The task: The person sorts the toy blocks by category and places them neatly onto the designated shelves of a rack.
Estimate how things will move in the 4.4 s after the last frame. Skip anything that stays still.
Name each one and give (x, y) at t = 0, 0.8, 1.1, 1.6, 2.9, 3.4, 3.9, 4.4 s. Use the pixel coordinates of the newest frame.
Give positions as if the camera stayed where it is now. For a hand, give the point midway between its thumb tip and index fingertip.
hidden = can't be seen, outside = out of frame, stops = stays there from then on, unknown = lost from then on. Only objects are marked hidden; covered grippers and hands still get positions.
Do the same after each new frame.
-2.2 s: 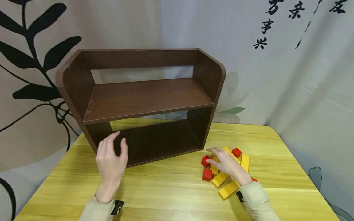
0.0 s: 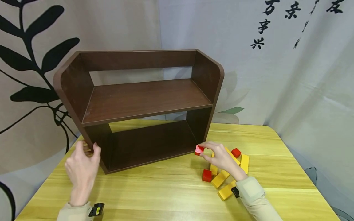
red cube block: (199, 150) (164, 116) (152, 106) (137, 101) (116, 99) stops
left hand: (88, 145) (90, 135) (90, 135) (90, 135) (90, 135) (91, 135) (90, 140) (90, 140)
right hand: (196, 150) (161, 117) (148, 107) (135, 100) (114, 104) (125, 108) (166, 127) (194, 146)

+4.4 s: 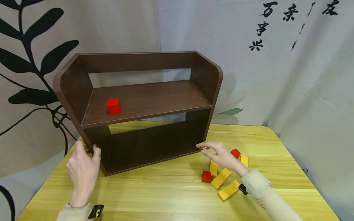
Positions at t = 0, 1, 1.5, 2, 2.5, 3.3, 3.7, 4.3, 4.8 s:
red cube block: (206, 177) (207, 177) (203, 174) (197, 157) (186, 138) (163, 110) (149, 106) (142, 106) (136, 104)
right hand: (195, 150) (203, 175) (200, 173) (194, 158) (184, 139) (162, 111) (147, 106) (141, 106) (135, 107)

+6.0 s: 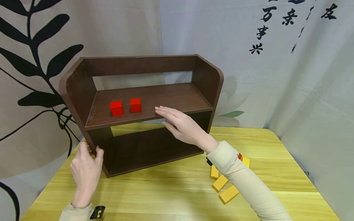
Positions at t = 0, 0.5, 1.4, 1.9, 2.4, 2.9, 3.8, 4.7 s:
red cube block: (226, 161) (226, 161) (226, 161) (226, 162) (224, 160) (222, 152) (205, 131) (179, 110)
right hand: (156, 118) (197, 130) (220, 156) (222, 161) (220, 160) (218, 152) (202, 132) (176, 110)

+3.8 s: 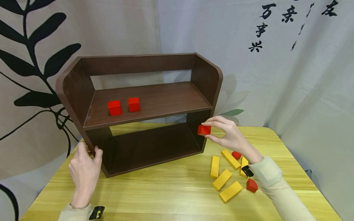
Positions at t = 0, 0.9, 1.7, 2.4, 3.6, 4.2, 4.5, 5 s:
red cube block: (204, 130) (178, 109) (160, 107) (157, 105) (150, 102) stops
right hand: (201, 131) (174, 109) (156, 105) (155, 109) (156, 114) (196, 131) (216, 141) (227, 151)

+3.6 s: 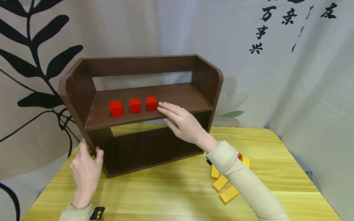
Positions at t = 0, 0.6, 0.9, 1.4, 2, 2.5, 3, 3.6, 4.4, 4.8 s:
red cube block: (240, 156) (240, 156) (240, 156) (240, 156) (236, 155) (235, 154) (229, 144) (221, 133) (206, 121) (197, 113)
right hand: (158, 115) (198, 132) (217, 142) (228, 152) (234, 154) (232, 152) (226, 144) (218, 134) (204, 123) (194, 115)

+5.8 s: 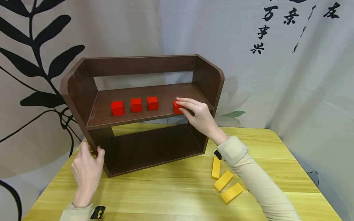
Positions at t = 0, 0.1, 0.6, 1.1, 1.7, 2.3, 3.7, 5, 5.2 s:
red cube block: (179, 107) (178, 107) (176, 106) (168, 102) stops
right hand: (174, 107) (174, 107) (175, 109) (167, 107) (167, 108) (191, 118) (243, 169) (249, 183) (248, 183)

